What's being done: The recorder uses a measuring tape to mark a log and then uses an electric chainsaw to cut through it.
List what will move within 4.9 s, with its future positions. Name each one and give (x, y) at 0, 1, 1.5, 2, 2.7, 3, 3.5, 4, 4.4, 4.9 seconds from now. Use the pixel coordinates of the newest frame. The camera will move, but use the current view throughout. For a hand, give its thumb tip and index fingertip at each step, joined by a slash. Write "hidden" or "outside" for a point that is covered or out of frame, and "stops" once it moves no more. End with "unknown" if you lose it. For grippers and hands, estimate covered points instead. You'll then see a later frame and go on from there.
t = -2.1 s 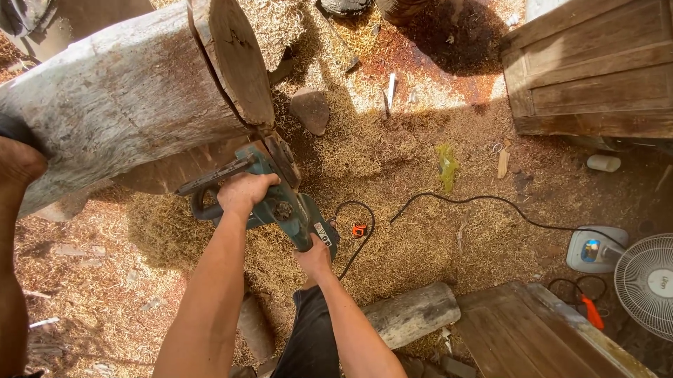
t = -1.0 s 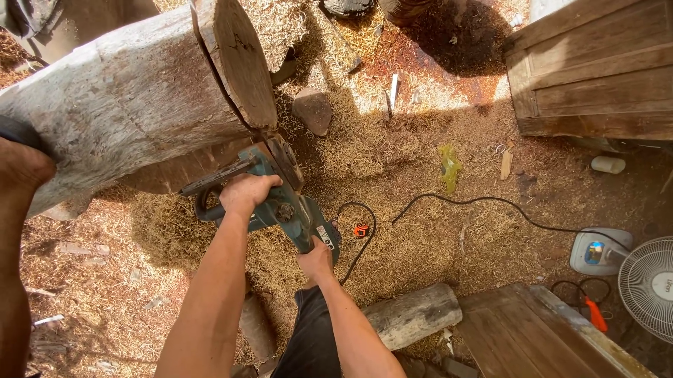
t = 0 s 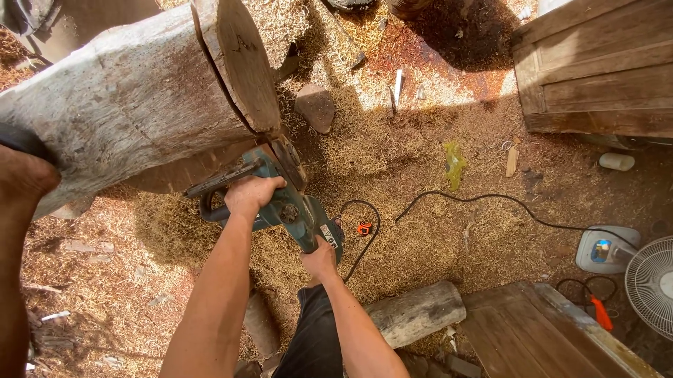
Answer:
teal electric chainsaw: (285, 189) (289, 192) (295, 212) (309, 218) (338, 234) (365, 208) (377, 165) (370, 182) stops
large gray log: (139, 94) (139, 94) (139, 94) (139, 94) (139, 94) (139, 94) (139, 94) (139, 94) (166, 119) (182, 142)
left hand: (284, 185)/(266, 193) (288, 185)/(270, 193) (296, 196)/(276, 209) (313, 211)/(291, 215) (357, 242)/(340, 241) (384, 213)/(362, 207) (378, 189)/(362, 174) (54, 191)/(8, 189) outside/(18, 192) (2, 189)/(23, 191)
right hand: (301, 254)/(308, 239) (302, 254)/(310, 239) (306, 272)/(316, 262) (313, 279)/(337, 261) (314, 336)/(333, 311) (326, 333)/(355, 306) (340, 325)/(376, 303) (352, 313)/(375, 302) (342, 191)/(356, 189) (302, 74)/(311, 88)

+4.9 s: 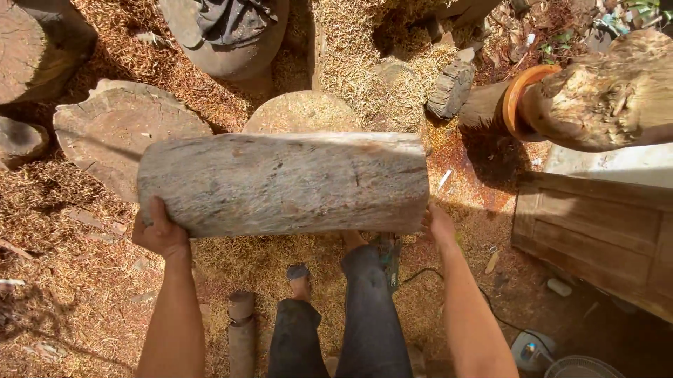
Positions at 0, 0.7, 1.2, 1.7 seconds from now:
large gray log: (284, 184) (255, 200) (282, 152) hidden
left hand: (152, 197)/(152, 195) (113, 222)/(109, 207) (209, 251)/(173, 245) (303, 373)/(291, 331)
right hand: (432, 203)/(423, 205) (441, 317)/(436, 325) outside (363, 333)/(365, 329)

